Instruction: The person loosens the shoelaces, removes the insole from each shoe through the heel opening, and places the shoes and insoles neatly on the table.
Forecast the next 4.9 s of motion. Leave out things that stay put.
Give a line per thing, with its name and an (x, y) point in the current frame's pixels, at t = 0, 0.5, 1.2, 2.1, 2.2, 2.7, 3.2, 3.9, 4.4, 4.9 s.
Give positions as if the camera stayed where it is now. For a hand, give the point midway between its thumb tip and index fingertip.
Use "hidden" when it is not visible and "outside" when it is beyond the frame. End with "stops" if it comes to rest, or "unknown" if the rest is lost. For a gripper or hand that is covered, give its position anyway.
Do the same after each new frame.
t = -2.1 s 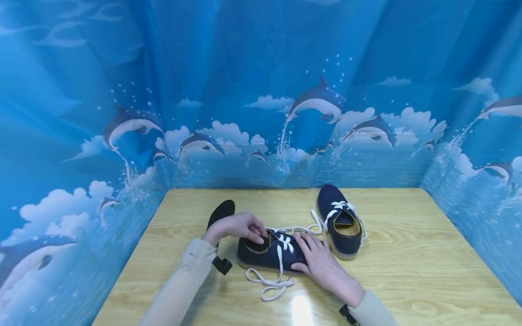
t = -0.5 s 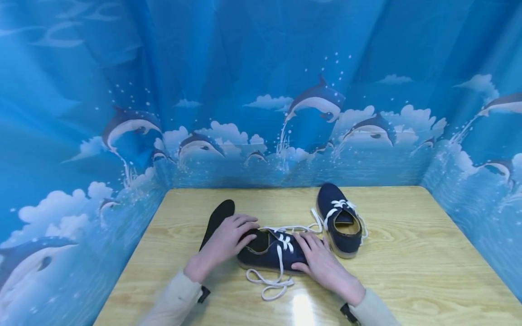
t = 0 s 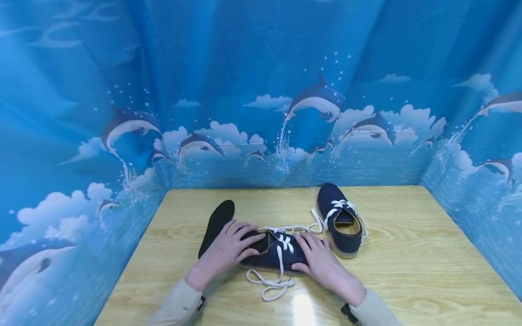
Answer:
black insole: (258, 243) (256, 241) (255, 242) (254, 241) (253, 240) (245, 235) (237, 229) (224, 217) (226, 220) (236, 233)
left hand: (261, 244) (253, 241) (253, 239) (252, 242) (250, 241) (237, 235) (228, 231) (217, 220) (222, 222) (234, 240)

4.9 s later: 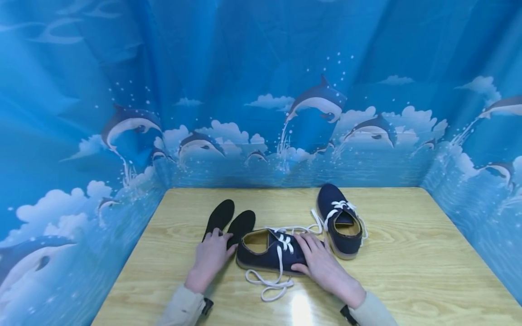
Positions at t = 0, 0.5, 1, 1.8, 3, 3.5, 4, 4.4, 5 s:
navy canvas shoe with white laces: (279, 253) (279, 252) (279, 252) (279, 253) (284, 253) (282, 254) (277, 263) (286, 263) (287, 263)
black insole: (216, 225) (216, 225) (213, 226) (204, 226) stops
left hand: (234, 240) (235, 240) (240, 237) (235, 233) (279, 230) (275, 236) (270, 243) (275, 252) (269, 247)

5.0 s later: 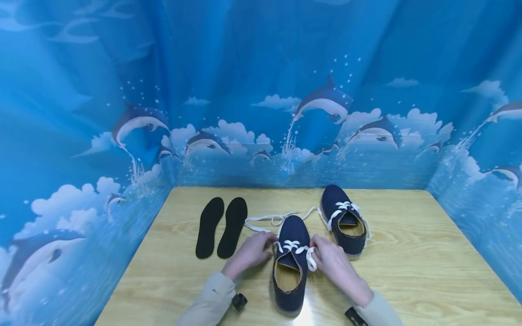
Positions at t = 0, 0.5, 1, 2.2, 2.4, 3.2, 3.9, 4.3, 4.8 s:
navy canvas shoe with white laces: (291, 262) (291, 261) (292, 262) (294, 266) (295, 266) (300, 260) (333, 232) (369, 228) (396, 247)
left hand: (273, 246) (271, 230) (268, 239) (279, 249) (283, 254) (288, 250) (322, 224) (359, 220) (391, 241)
right hand: (311, 251) (311, 250) (312, 250) (308, 248) (305, 249) (310, 247) (345, 219) (385, 213) (415, 233)

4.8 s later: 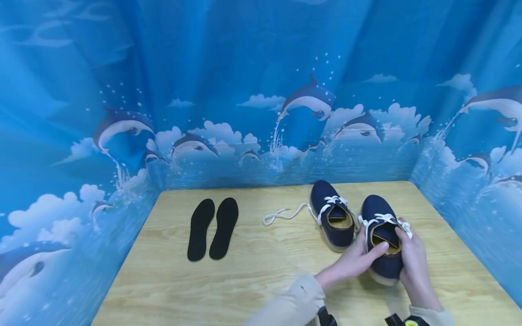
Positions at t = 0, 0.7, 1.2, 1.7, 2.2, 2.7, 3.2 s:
navy canvas shoe with white laces: (382, 237) (377, 236) (369, 219) (362, 214) stops
left hand: (377, 232) (373, 241) (370, 239) (369, 249) (327, 237) (276, 219) (309, 224)
right hand: (399, 223) (393, 226) (383, 210) (373, 203) (374, 198) (381, 197) (377, 200)

